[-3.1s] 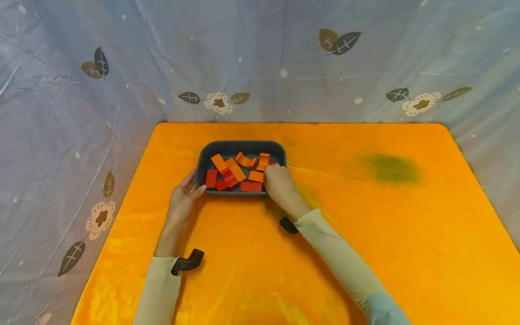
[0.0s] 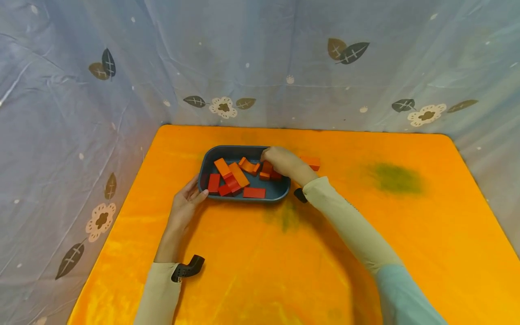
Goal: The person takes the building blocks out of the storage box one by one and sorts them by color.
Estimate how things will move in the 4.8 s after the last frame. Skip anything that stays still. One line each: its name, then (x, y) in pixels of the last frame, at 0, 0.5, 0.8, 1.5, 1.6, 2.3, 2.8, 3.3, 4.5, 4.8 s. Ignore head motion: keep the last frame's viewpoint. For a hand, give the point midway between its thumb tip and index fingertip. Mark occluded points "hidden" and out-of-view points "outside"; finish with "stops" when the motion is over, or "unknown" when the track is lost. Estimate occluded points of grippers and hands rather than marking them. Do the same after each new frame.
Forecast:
orange arch block: (266, 170) (268, 167) (269, 166) (307, 155) (317, 155) (335, 166) stops
orange arch block: (249, 166) (249, 166) (249, 166) (249, 166) (249, 166) (249, 166) (249, 166) (249, 166) (256, 166) (263, 161)
right hand: (269, 163) (272, 160) (271, 162) (315, 153) (325, 153) (342, 165) (340, 161) (296, 153) (260, 164) (269, 158)

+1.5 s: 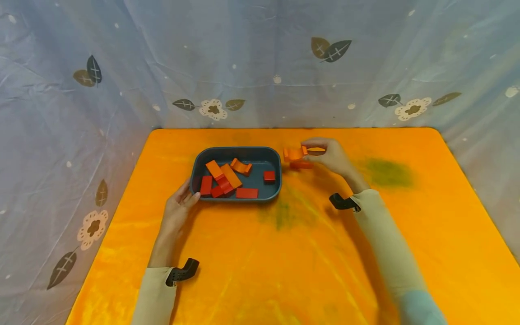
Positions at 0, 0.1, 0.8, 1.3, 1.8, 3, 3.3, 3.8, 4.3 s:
orange arch block: (295, 153) (305, 153) (324, 163) stops
orange arch block: (241, 167) (241, 167) (241, 167) (241, 167) (241, 167) (247, 167) (253, 161) (287, 159) (342, 159)
right hand: (304, 151) (314, 151) (332, 162) (330, 158) (286, 151) (251, 164) (259, 158) (297, 154) (350, 157)

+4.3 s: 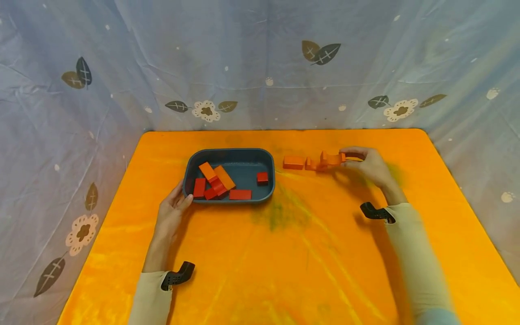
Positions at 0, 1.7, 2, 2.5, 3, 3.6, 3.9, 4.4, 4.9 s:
long flat orange block: (224, 178) (224, 178) (224, 178) (224, 178) (224, 178) (222, 175) (222, 174) (227, 171) (235, 167)
right hand: (341, 157) (332, 152) (310, 153) (255, 168) (229, 182) (229, 184) (227, 185) (239, 177) (245, 169)

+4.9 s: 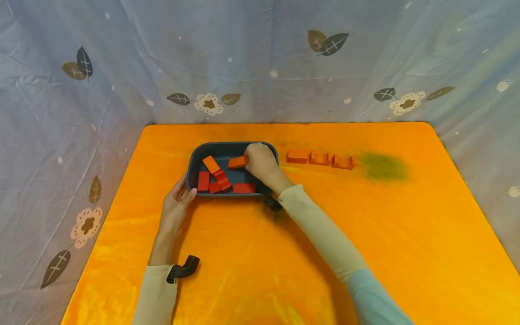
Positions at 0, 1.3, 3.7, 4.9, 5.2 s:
long flat orange block: (239, 162) (319, 153) hidden (373, 167) (373, 167)
right hand: (248, 164) (327, 152) unknown

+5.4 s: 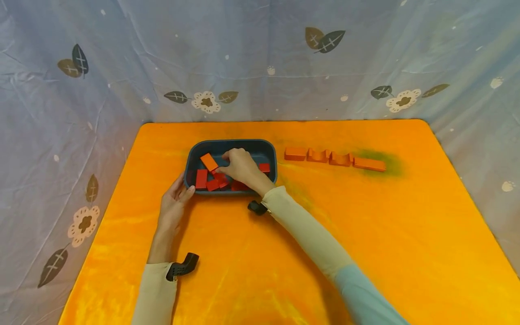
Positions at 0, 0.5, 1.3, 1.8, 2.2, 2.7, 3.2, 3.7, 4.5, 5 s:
orange rectangular block: (209, 162) (209, 161) (215, 156) (230, 158) (248, 156) (274, 153) (297, 150) (333, 153) (393, 161) (404, 164)
right hand: (220, 165) (211, 170) (219, 151) (236, 153) (256, 152) (282, 149) (307, 146) (343, 149) (406, 161) (419, 164)

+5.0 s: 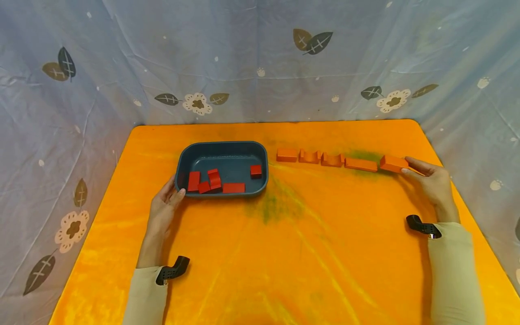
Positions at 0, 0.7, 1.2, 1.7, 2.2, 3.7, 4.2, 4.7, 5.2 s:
right hand: (409, 164) (408, 166) (412, 164) (388, 156) (362, 153) (302, 149) (279, 152) (257, 162) (259, 169)

